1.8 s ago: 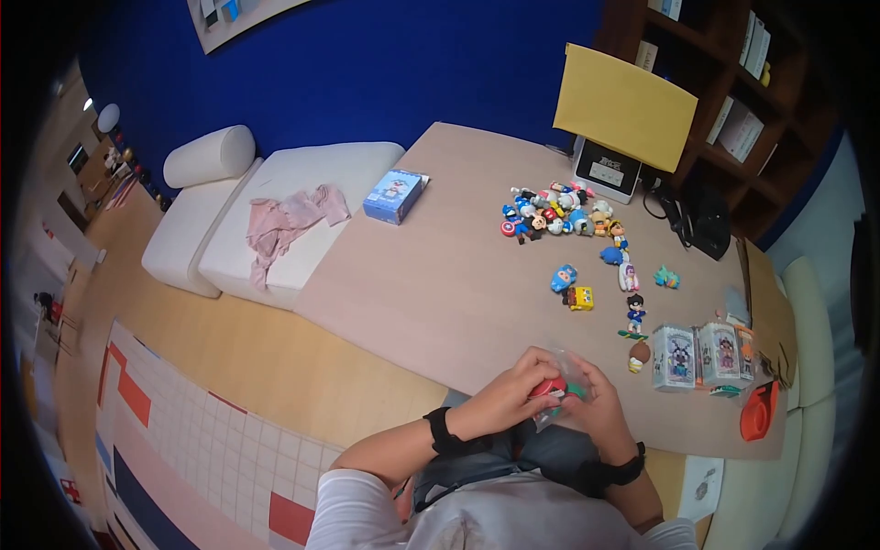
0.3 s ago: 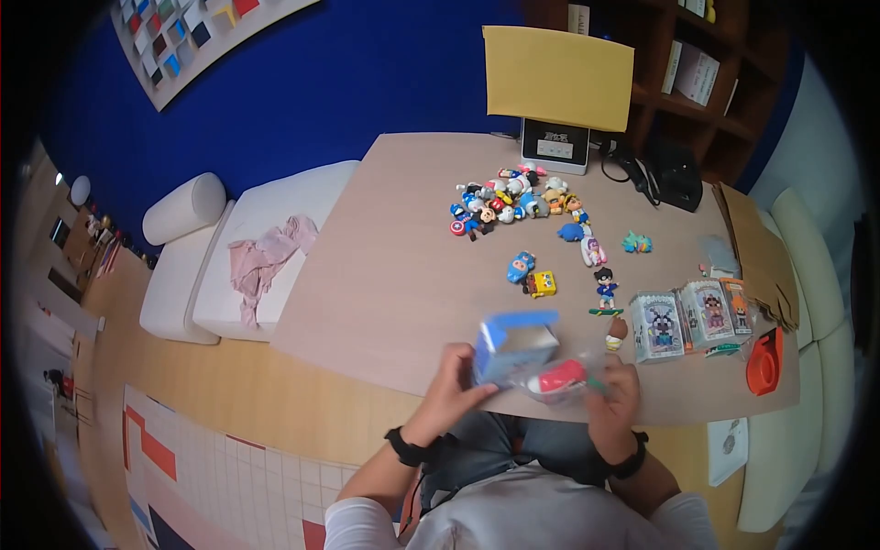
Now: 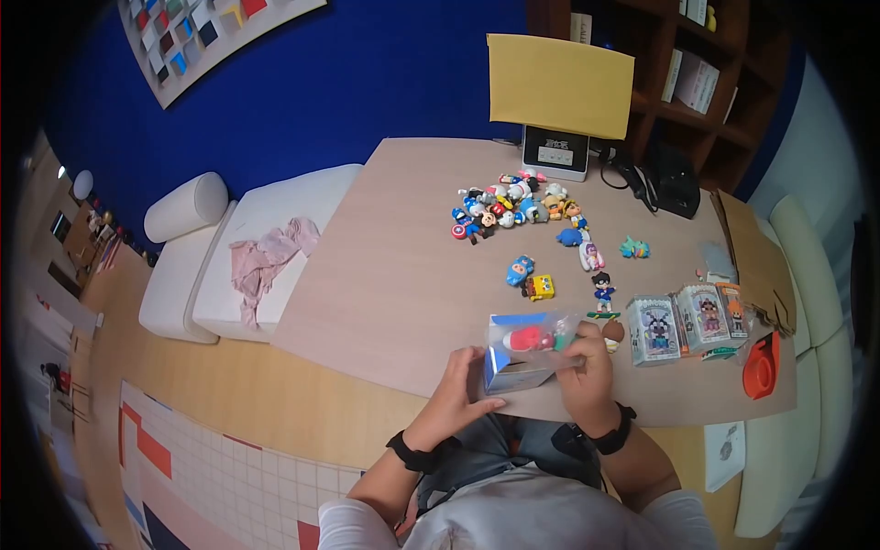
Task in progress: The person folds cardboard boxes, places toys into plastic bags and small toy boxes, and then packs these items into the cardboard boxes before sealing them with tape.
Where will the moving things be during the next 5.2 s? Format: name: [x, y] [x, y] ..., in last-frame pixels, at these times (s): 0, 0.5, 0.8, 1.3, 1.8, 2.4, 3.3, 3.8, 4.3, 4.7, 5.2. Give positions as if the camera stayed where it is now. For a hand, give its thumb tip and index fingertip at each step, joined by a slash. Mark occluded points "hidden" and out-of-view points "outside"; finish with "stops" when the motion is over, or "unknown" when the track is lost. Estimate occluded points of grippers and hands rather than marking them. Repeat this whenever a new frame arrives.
red toy in clear plastic bag: [533, 337] [522, 354] [525, 360] [520, 363] hidden hidden hidden hidden hidden hidden hidden
blue toy box: [517, 366] [519, 359] [525, 358] [523, 355] [532, 349] [520, 362] [523, 360] [523, 359] [519, 357] [521, 356] [521, 369]
left hand: [501, 399]/[481, 351] [490, 356]/[480, 324] [496, 356]/[497, 337] [495, 353]/[498, 338] [531, 389]/[525, 375] [501, 356]/[510, 337] [495, 368]/[496, 361] [501, 377]/[501, 366] [501, 377]/[500, 366] [501, 377]/[501, 366] [507, 383]/[495, 351]
right hand: [548, 358]/[565, 347] [556, 372]/[552, 362] [561, 370]/[553, 363] [532, 401]/[541, 373] [577, 354]/[583, 326] [542, 379]/[539, 344] [548, 366]/[546, 341] [550, 370]/[552, 358] [547, 372]/[548, 358] [542, 377]/[544, 358] [520, 418]/[537, 371]

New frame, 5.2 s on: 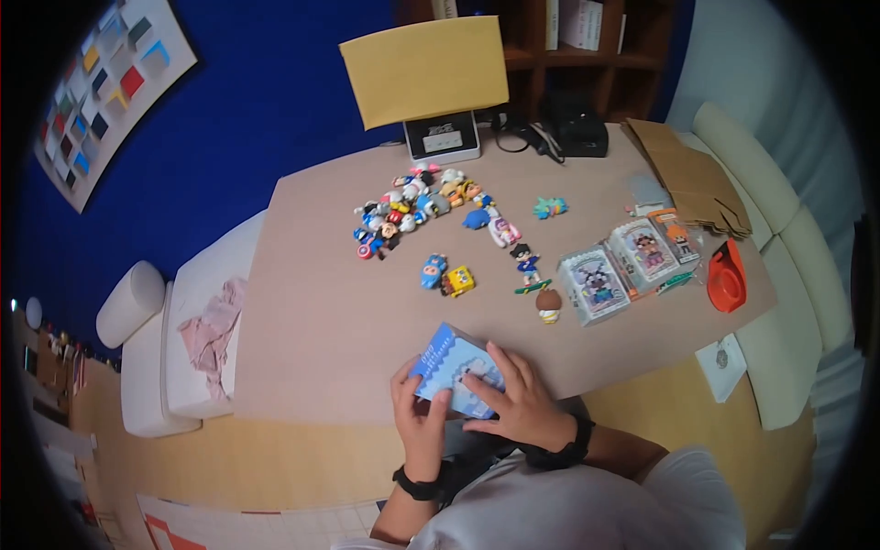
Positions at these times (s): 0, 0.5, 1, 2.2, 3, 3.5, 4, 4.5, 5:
blue toy box: [458, 373] [602, 268] [608, 276] stops
brown cardboard box: [690, 177] [690, 177] [690, 177] [692, 179] [738, 101] [537, 374] [381, 410] [447, 373] [461, 383]
left hand: [445, 393]/[420, 367] [469, 402]/[465, 391] [462, 406]/[461, 397] [428, 379]/[425, 377] [420, 379]/[421, 374] [635, 396]/[679, 371] [435, 538]/[470, 540] [475, 452]/[472, 417] [480, 422]/[458, 372]
right hand: [473, 422]/[467, 375] [596, 301]/[613, 264] [659, 305]/[663, 313] [704, 216]/[714, 224] unknown

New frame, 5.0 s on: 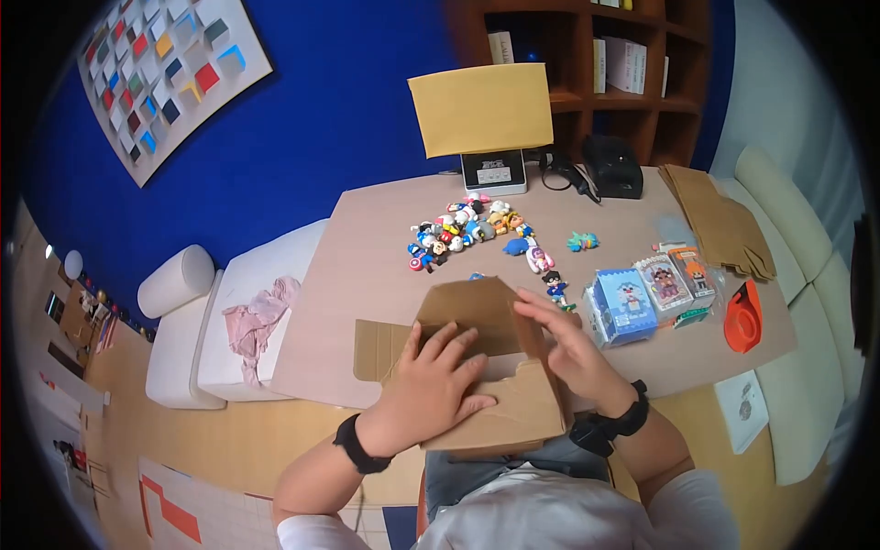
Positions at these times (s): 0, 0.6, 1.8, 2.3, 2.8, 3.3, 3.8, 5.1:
blue toy box: [624, 304] [624, 304] [624, 304] [624, 304] [624, 304] [624, 304] [621, 301] [462, 318]
brown cardboard box: [481, 368] [480, 361] [492, 379] [444, 328] [445, 335] [438, 328] stops
left hand: [491, 403]/[479, 359] [361, 345]/[344, 312] [419, 372]/[432, 359] [306, 398]/[320, 320] [357, 375]/[343, 349] [443, 453]/[433, 428] [611, 313]/[599, 305] [457, 331]/[453, 319]
right hand: [536, 354]/[522, 302] [509, 335]/[508, 271] [547, 355]/[541, 339] [569, 350]/[537, 266] [525, 337]/[540, 297] [621, 347]/[626, 333] [646, 333]/[638, 325] [611, 391]/[617, 357]

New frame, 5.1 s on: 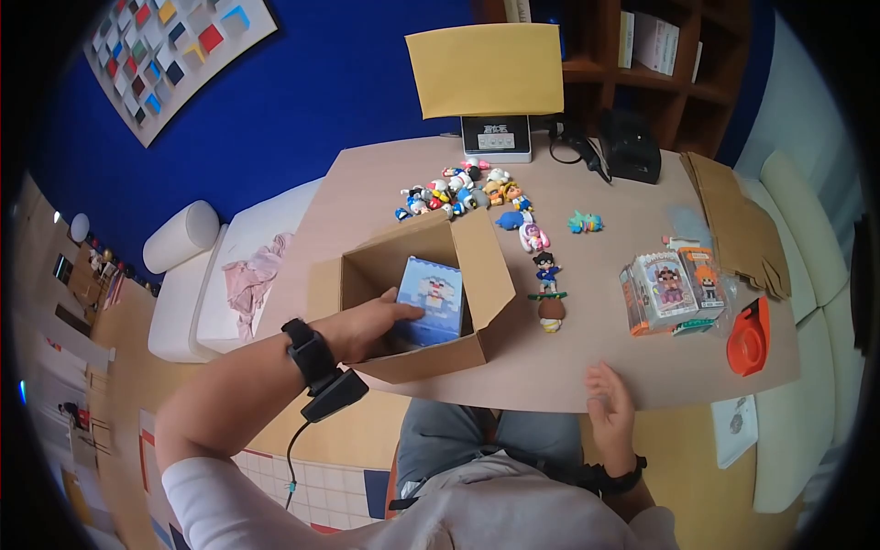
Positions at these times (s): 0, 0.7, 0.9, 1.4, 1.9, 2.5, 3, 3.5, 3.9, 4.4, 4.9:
blue toy box: [430, 298] [423, 318] [423, 318] [423, 318] [423, 318] hidden hidden hidden hidden hidden hidden
brown cardboard box: [408, 302] [418, 297] [420, 298] [396, 309] [386, 309] [405, 300] [336, 303] [296, 259] [283, 258] stops
left hand: [422, 312]/[425, 296] [331, 296]/[345, 283] [353, 253]/[377, 251] [306, 331]/[317, 279] [299, 328]/[316, 272] [358, 357]/[351, 349] [398, 368]/[376, 348] [293, 282]/[269, 264] [400, 372]/[393, 357] [397, 371]/[399, 364] [398, 372]/[399, 366]
right hand: [587, 400]/[600, 363] [503, 257]/[490, 256] [447, 236]/[442, 232] [492, 278]/[479, 231] [434, 292]/[428, 251] [450, 355]/[434, 322] [397, 379]/[393, 323] [654, 304]/[661, 273] [770, 263]/[780, 267] [760, 282]/[765, 286] [754, 279]/[763, 282]

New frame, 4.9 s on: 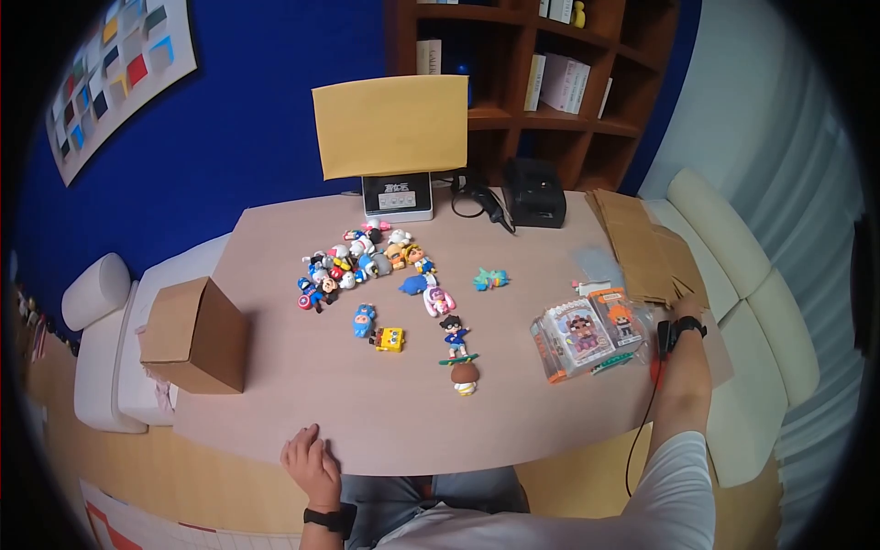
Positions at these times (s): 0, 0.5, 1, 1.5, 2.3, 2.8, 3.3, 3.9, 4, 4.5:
brown cardboard box: [649, 250] [648, 250] [647, 233] [654, 301] [281, 432] [339, 435] [334, 400] [341, 373] [348, 380] [358, 411]
left hand: [322, 450]/[322, 445] [320, 450]/[321, 441] [322, 450]/[322, 446] [327, 447]/[324, 441] [304, 503]/[254, 516] [366, 494]/[334, 481] [365, 449]/[349, 404] [227, 391]/[207, 365] [219, 370]/[202, 342] [290, 383]/[302, 371]
right hand: [669, 301]/[680, 301] [671, 296]/[683, 296] [681, 258]/[679, 260] [750, 207]/[741, 212] [346, 400]/[387, 300] [447, 399]/[448, 297] [392, 438]/[377, 367] [356, 342]/[363, 284] [361, 348]/[366, 279] [372, 394]/[351, 357]

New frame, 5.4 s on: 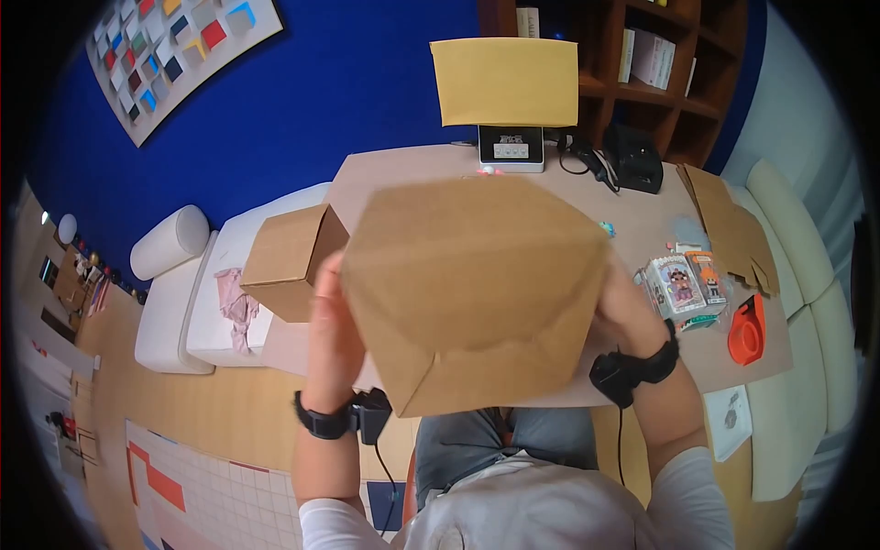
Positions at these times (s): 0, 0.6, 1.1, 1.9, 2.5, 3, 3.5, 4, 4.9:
white toy box with pink figure picture: [675, 285] [675, 285] [675, 285] [670, 288] [715, 291] [458, 296] [458, 319] [444, 319] hidden
brown cardboard box: [474, 291] [455, 312] [460, 305] [460, 305] [460, 305] [460, 305] [460, 305] [447, 305] [475, 320]
left hand: [322, 301]/[363, 254] [382, 342]/[345, 299] [345, 386]/[312, 361] [662, 283]/[644, 284] [722, 321]/[684, 257] [460, 301]/[447, 275] [433, 317]/[428, 267] [366, 286]/[381, 278] [435, 397]/[421, 338]
right hand: [574, 230]/[540, 214] [519, 309]/[542, 253] [581, 327]/[592, 290] [683, 318]/[687, 309] [698, 352]/[712, 323] [647, 359]/[651, 336] [639, 373]/[638, 350] [545, 285]/[534, 283] [535, 384]/[535, 323]

